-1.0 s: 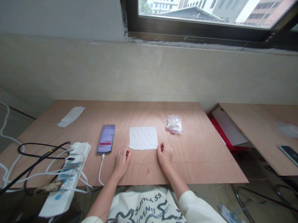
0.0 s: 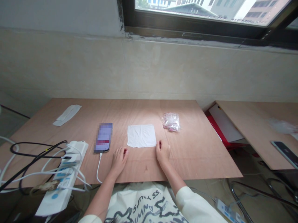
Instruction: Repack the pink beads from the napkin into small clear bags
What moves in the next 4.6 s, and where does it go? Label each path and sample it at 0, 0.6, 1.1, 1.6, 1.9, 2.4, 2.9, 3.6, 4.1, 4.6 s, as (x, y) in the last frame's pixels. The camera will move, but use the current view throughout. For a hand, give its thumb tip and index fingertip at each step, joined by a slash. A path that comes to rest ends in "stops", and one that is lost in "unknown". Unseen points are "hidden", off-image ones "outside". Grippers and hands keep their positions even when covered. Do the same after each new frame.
small clear plastic bag: hidden hidden (168, 121) (164, 122) (138, 152) (134, 148) (135, 141) (135, 142) (134, 139) (134, 144)
pink beads: hidden hidden hidden hidden (134, 157) (136, 151) (137, 145) hidden hidden hidden
left hand: (127, 151)/(128, 152) (127, 151)/(128, 152) (127, 151)/(128, 152) (127, 149)/(128, 150) (134, 146)/(136, 146) (137, 147)/(138, 149) (136, 138)/(136, 140) (136, 142)/(134, 144) (133, 140)/(131, 144) (135, 147)/(137, 142)
right hand: (159, 142)/(158, 146) (159, 142)/(158, 146) (164, 126)/(165, 122) (166, 129)/(164, 128) (148, 154)/(141, 153) (133, 142)/(135, 149) (134, 135)/(137, 138) (136, 140)/(137, 140) (133, 142)/(132, 141) (137, 149)/(136, 153)

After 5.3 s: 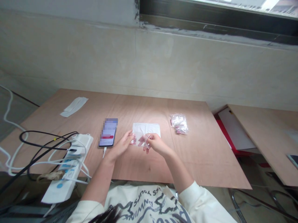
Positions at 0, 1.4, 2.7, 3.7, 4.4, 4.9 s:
small clear plastic bag: (141, 139) (137, 134) (138, 132) (144, 143) stops
pink beads: (146, 146) (144, 135) (145, 134) stops
left hand: (134, 135)/(136, 132) (133, 133)/(131, 132) (136, 126)/(134, 128) (142, 136)/(143, 137) (143, 136)/(143, 136) (145, 137)/(145, 139)
right hand: (141, 136)/(140, 143) (143, 136)/(144, 140) (144, 134)/(144, 138) (152, 134)/(152, 137) (149, 136)/(150, 137) (146, 138)/(147, 139)

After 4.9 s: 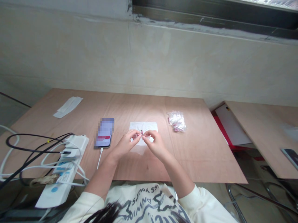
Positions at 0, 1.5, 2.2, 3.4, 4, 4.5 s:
small clear plastic bag: (141, 144) (140, 140) (131, 114) stops
small clear plastic bag: hidden hidden (173, 119) (150, 136) (138, 147) (140, 145)
left hand: (141, 137)/(142, 138) (137, 138)/(137, 131) (127, 112)/(124, 108) (147, 134)/(149, 135) (141, 142)/(139, 143) (139, 143)/(138, 142)
right hand: (143, 137)/(144, 138) (147, 130)/(146, 133) (177, 122)/(176, 118) (156, 134)/(155, 136) (137, 144)/(135, 150) (144, 143)/(143, 147)

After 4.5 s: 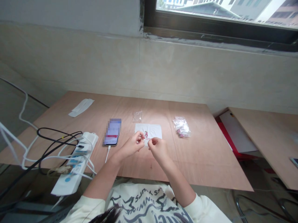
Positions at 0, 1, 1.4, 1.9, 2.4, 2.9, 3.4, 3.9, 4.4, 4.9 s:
small clear plastic bag: (146, 143) (141, 136) (139, 136) (140, 134) (141, 133) (142, 136) (144, 135) (144, 137) (145, 135) (145, 132)
left hand: (144, 141)/(144, 139) (136, 135)/(136, 137) (135, 136)/(135, 138) (136, 134)/(135, 137) (137, 133)/(135, 132) (143, 134)/(140, 138) (144, 133)/(142, 137) (148, 134)/(145, 140) (148, 133)/(145, 138) (147, 132)/(144, 135)
right hand: (149, 141)/(148, 145) (147, 136)/(148, 137) (145, 137)/(146, 140) (146, 137)/(147, 140) (147, 137)/(148, 140) (148, 137)/(148, 141) (148, 136)/(148, 140) (147, 136)/(148, 141) (149, 135)/(149, 139) (149, 135)/(149, 138)

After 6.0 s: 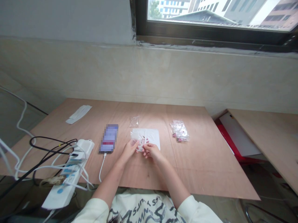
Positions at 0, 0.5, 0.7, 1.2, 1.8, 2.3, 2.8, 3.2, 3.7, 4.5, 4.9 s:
small clear plastic bag: (138, 139) (138, 140) (138, 140) (139, 140) (138, 140) (137, 139) (138, 148) (142, 150) (141, 151) (142, 154) (142, 153)
right hand: (143, 145)/(144, 148) (142, 144)/(141, 149) (141, 145)/(141, 150) (140, 144)/(139, 149) (139, 145)/(138, 148) (140, 142)/(140, 146) (148, 147)/(147, 147) (150, 140)/(150, 142) (149, 140)/(149, 143) (144, 143)/(145, 145) (144, 142)/(144, 143)

